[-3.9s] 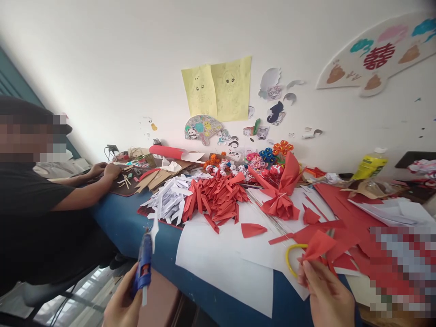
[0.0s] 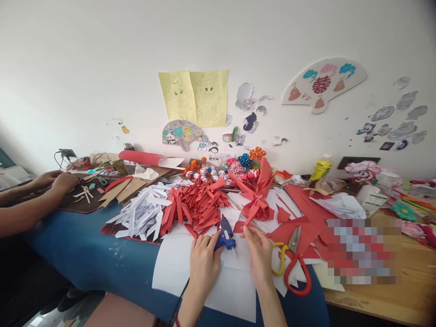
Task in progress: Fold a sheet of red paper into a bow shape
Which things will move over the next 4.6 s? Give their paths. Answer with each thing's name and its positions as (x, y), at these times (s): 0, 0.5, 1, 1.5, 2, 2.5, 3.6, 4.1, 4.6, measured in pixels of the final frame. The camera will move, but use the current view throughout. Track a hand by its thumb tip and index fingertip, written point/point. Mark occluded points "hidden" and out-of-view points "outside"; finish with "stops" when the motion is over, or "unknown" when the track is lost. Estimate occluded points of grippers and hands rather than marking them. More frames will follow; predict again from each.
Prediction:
folded red paper bow wing: (251, 216) (253, 218) (250, 219) (250, 221) (265, 216) (270, 200) (261, 211) (299, 192) (302, 192)
left hand: (219, 245)/(221, 233) (220, 247)/(222, 233) (218, 248)/(218, 235) (218, 246)/(217, 234) (239, 246)/(245, 239) (265, 217)/(266, 217) (253, 204)/(254, 211) (253, 210)/(256, 214) (249, 224)/(253, 228)
right hand: (244, 227)/(243, 229) (245, 230)/(244, 232) (242, 232)/(241, 235) (242, 234)/(241, 237) (258, 232)/(256, 241) (265, 214)/(259, 216) (264, 227)/(266, 232) (285, 207)/(281, 210) (288, 203)/(285, 206)

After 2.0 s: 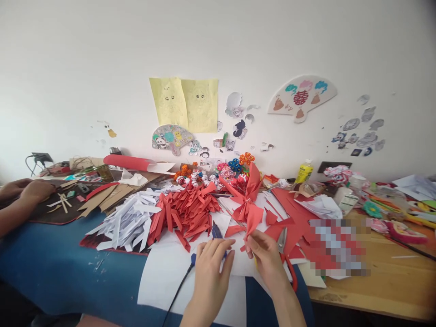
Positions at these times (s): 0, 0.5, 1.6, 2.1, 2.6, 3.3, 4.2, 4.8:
folded red paper bow wing: (253, 219) (257, 203) (249, 214) (284, 196) (286, 196) (286, 199) (294, 222) (287, 211)
folded red paper bow wing: (234, 231) (234, 231) (234, 231) (234, 231) hidden hidden (266, 222) (262, 223)
left hand: (229, 251)/(235, 243) (253, 220)/(254, 221) (242, 208)/(244, 215) (242, 214)/(245, 218) (239, 228)/(243, 232) (255, 226)/(259, 228) (269, 220)/(272, 222) (267, 221)/(268, 221)
right hand: (246, 236)/(245, 245) (253, 218)/(248, 220) (253, 230)/(254, 235) (271, 209)/(268, 212) (274, 206)/(272, 209) (272, 211)/(269, 212) (270, 219)/(269, 224) (268, 218)/(266, 221)

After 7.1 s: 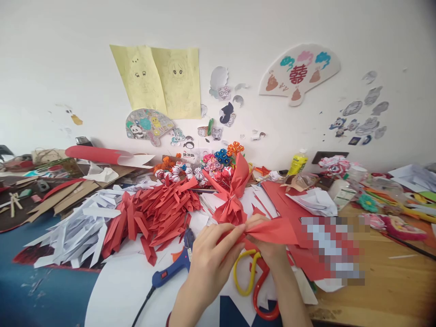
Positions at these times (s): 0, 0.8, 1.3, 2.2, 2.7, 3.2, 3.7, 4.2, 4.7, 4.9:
folded red paper bow wing: (273, 231) (267, 229) (265, 224) (252, 214) (258, 222) (256, 223) (260, 235) (260, 233) (256, 230) (256, 233)
folded red paper bow wing: (230, 236) (226, 243) (227, 240) (220, 241) (220, 242) (220, 244) (220, 246) (217, 245) stops
left hand: (238, 242)/(245, 227) (234, 235)/(242, 226) (234, 234)/(238, 234) (231, 233)/(233, 237) (227, 228)/(231, 231) (227, 231)/(232, 232) (226, 236)/(231, 237) (228, 238)/(231, 240) (226, 236)/(229, 239) (224, 236)/(227, 240)
right hand: (245, 231)/(243, 231) (243, 234)/(240, 229) (241, 232)/(241, 232) (237, 235)/(240, 229) (248, 220)/(247, 220) (244, 221)/(245, 224) (233, 239)/(231, 233) (235, 236)/(237, 237) stops

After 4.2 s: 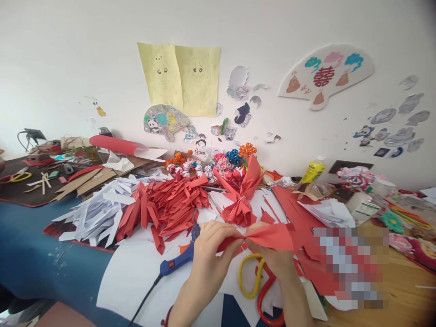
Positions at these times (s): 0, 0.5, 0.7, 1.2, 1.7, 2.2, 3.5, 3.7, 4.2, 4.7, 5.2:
folded red paper bow wing: (272, 236) (268, 233) (268, 236) (269, 239) (268, 241) (268, 244) (273, 254) (271, 256) (271, 259) (274, 247) (270, 252)
folded red paper bow wing: (228, 243) (227, 241) (225, 241) (226, 243) (226, 243) (225, 246) (218, 240) (218, 241) (219, 242) (220, 243) (230, 247)
left hand: (239, 237)/(242, 239) (236, 235)/(240, 238) (235, 235)/(238, 239) (237, 235)/(240, 239) (237, 236)/(240, 240) (238, 239)/(240, 245) (226, 234)/(226, 231) (227, 235)/(226, 234) (225, 237)/(225, 235) (225, 236)/(226, 228) (234, 240)/(238, 247)
right hand: (246, 236)/(247, 238) (244, 238)/(245, 235) (245, 236)/(246, 235) (245, 240)/(247, 238) (246, 238)/(244, 237) (243, 241)/(242, 242) (250, 241)/(245, 244) (250, 243)/(245, 246) (252, 245)/(246, 250) (246, 242)/(246, 245) (244, 244)/(241, 246)

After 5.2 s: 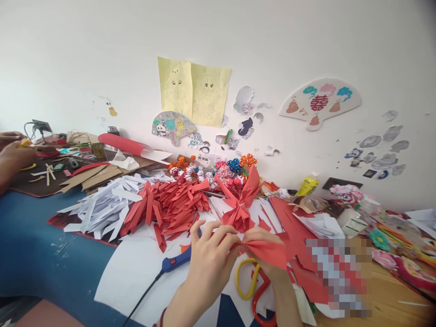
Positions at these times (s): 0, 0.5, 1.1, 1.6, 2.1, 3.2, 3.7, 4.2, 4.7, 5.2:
folded red paper bow wing: (268, 252) (267, 246) (266, 252) (260, 240) (260, 247) (254, 233) (265, 231) (287, 232) (285, 234) (282, 231)
folded red paper bow wing: (234, 244) (230, 247) (233, 248) (229, 247) (230, 247) (222, 243) (227, 239) (243, 231) (243, 238) (242, 236)
left hand: (237, 239)/(241, 245) (237, 243)/(239, 247) (239, 246)/(239, 251) (234, 243)/(236, 246) (234, 242)/(236, 248) (238, 239)/(240, 244) (233, 235)/(236, 228) unknown
right hand: (245, 244)/(243, 245) (245, 244)/(245, 245) (249, 246)/(243, 250) (242, 244)/(242, 243) (241, 248)/(242, 246) (240, 239)/(240, 241) (247, 234)/(248, 234) (261, 225)/(263, 229) (259, 228)/(261, 231) (260, 233)/(258, 234)

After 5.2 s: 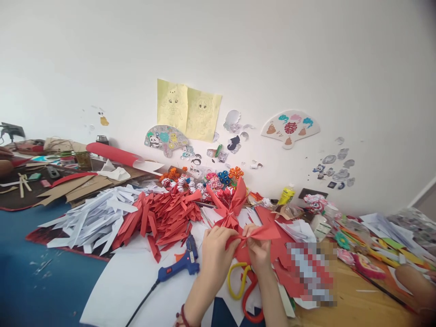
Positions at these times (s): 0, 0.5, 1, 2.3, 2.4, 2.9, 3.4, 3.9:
folded red paper bow wing: (265, 233) (263, 233) (260, 234) (249, 228) stops
right hand: (248, 236)/(247, 237) (247, 238)/(245, 239) (244, 238)/(244, 240) (240, 243)/(239, 241) (240, 243)/(239, 242) (239, 243)/(237, 240) stops

